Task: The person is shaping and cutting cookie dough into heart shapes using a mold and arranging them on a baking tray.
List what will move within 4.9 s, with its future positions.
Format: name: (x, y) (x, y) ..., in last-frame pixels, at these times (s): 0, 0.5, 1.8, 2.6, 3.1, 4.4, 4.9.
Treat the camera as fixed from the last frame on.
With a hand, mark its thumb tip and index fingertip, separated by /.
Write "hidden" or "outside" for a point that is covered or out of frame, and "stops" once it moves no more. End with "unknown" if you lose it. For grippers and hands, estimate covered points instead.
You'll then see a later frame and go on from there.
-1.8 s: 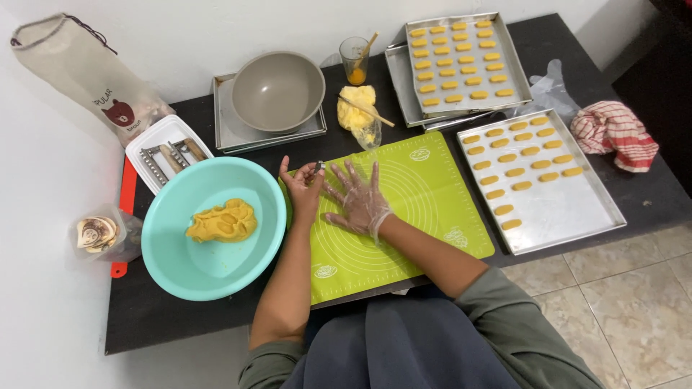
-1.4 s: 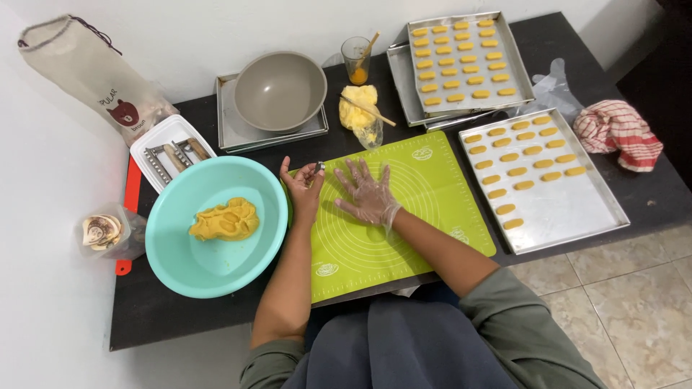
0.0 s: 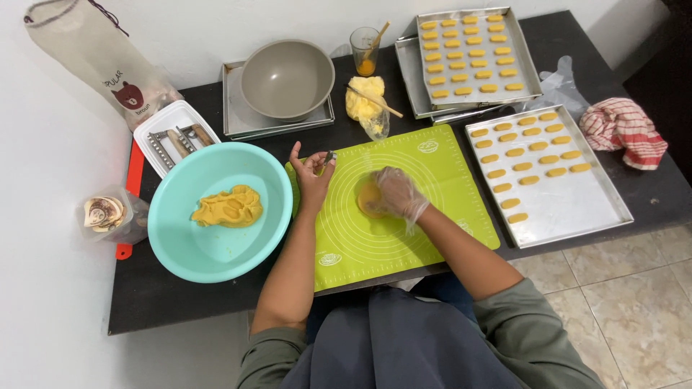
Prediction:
flat round piece of yellow dough: (370, 197) (373, 201) (377, 206) hidden hidden hidden (379, 211)
right hand: (366, 209)/(378, 180) (371, 209)/(370, 184) (373, 199)/(368, 171) (335, 215)/(330, 181) (331, 216)/(327, 182) (342, 205)/(336, 174) (339, 191)/(333, 165)

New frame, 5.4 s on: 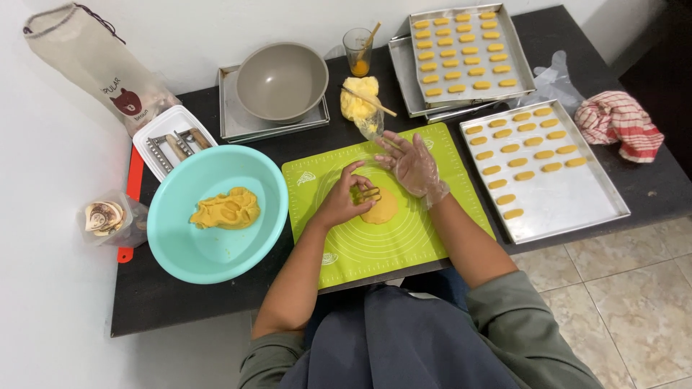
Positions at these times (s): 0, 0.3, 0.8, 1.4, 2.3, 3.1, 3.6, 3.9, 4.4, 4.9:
small metal cookie cutter: (370, 194) (360, 183) (318, 156) (316, 155) (315, 157) (358, 180) (346, 173) (345, 171) (345, 172) (337, 167)
flat round piece of yellow dough: (378, 206) (378, 206) (378, 206) (378, 206) (378, 206) (378, 206) (368, 202) (373, 206) (370, 208) (373, 173)
left hand: (374, 205)/(363, 163) (364, 190)/(346, 155) (323, 162)/(287, 146) (322, 159)/(283, 144) (319, 162)/(292, 146) (362, 190)/(347, 158) (348, 178)/(329, 152) (347, 177)/(328, 152) (347, 179)/(328, 152) (339, 171)/(317, 150)
right hand: (420, 132)/(385, 131) (403, 140)/(375, 137) (327, 210)/(323, 184) (318, 205)/(311, 180) (342, 211)/(334, 179) (395, 145)/(378, 141) (371, 200)/(380, 189) (370, 196)/(377, 193) (369, 211)/(367, 202) (364, 180)/(366, 181)

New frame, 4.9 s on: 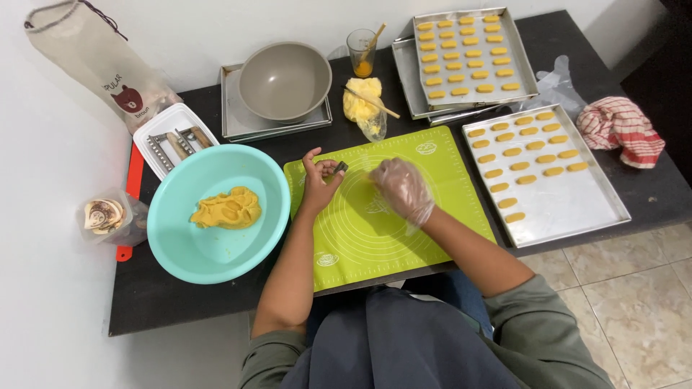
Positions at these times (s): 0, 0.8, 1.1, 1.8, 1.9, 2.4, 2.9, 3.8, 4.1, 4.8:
small metal cookie cutter: (339, 169) (331, 161) (335, 163) (375, 190) stops
flat round piece of yellow dough: (375, 175) hidden hidden (381, 201) stops
left hand: (341, 172)/(320, 151) (333, 166)/(307, 149) (336, 168)/(311, 149) (376, 200)/(363, 167) (377, 200)/(364, 167) (379, 204)/(368, 169) (377, 199)/(365, 165) (376, 200)/(364, 162) (368, 193)/(361, 163) (366, 196)/(367, 186)
right hand: (366, 182)/(368, 183) (350, 194)/(347, 165) (347, 197)/(344, 171) (410, 141)/(389, 132) (409, 140)/(388, 133) (405, 142)/(383, 140) (404, 142)/(381, 141) (397, 144)/(379, 146) (389, 185)/(389, 179) (385, 195)/(383, 184)

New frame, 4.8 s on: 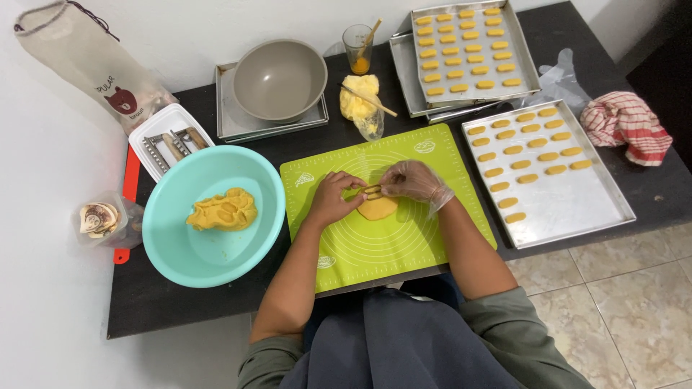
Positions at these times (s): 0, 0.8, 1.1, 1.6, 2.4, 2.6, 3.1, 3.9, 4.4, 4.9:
left hand: (362, 198)/(363, 187) (365, 201)/(363, 193) (365, 201)/(363, 195) (365, 201)/(363, 195) (362, 196)/(363, 186) (363, 197)/(363, 183) (361, 191)/(365, 183) (361, 187)/(359, 173) stops

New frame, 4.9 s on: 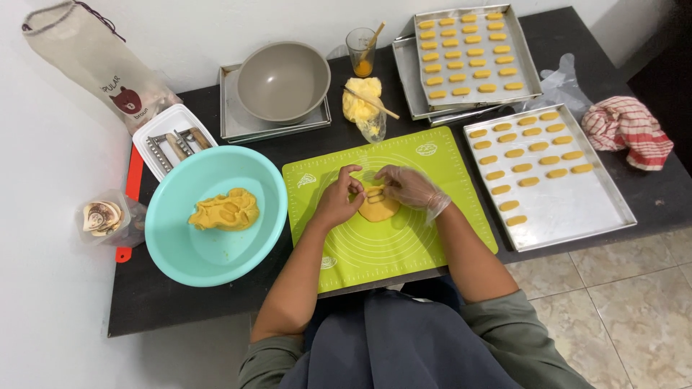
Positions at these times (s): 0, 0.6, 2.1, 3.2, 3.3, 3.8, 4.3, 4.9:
small metal cookie cutter: (374, 196) (375, 197) (374, 195) (373, 197) (373, 197) (373, 198) (358, 178) (357, 170)
left hand: (362, 196)/(360, 171) (373, 206)/(365, 171) (364, 190)/(354, 162) (357, 182)/(354, 162) (356, 182)/(353, 161) (350, 184)/(355, 166) (357, 191)/(346, 155) (357, 179)/(341, 148)
right hand: (386, 192)/(378, 178) (386, 198)/(374, 177) (374, 197)/(365, 173) (371, 182)/(360, 164) (371, 181)/(359, 163) (369, 181)/(360, 162) (372, 176)/(360, 161) (392, 152)/(380, 150)

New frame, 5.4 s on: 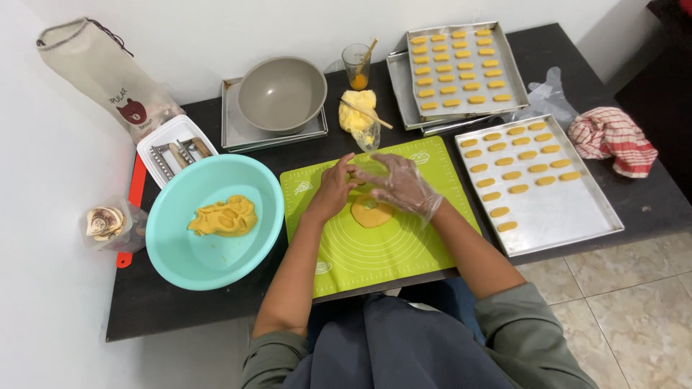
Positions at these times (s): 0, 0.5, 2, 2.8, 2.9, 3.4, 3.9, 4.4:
left hand: (354, 184)/(352, 155) (340, 183)/(337, 153) (344, 186)/(339, 159) (344, 186)/(341, 158) (345, 187)/(340, 158) (344, 186)/(337, 157) (345, 186)/(338, 160) (346, 187)/(341, 162)
right hand: (366, 191)/(357, 177) (350, 200)/(338, 178) (352, 195)/(343, 184) (351, 197)/(344, 183) (352, 197)/(344, 183) (350, 196)/(346, 183) (348, 197)/(346, 185) (348, 196)/(352, 184)

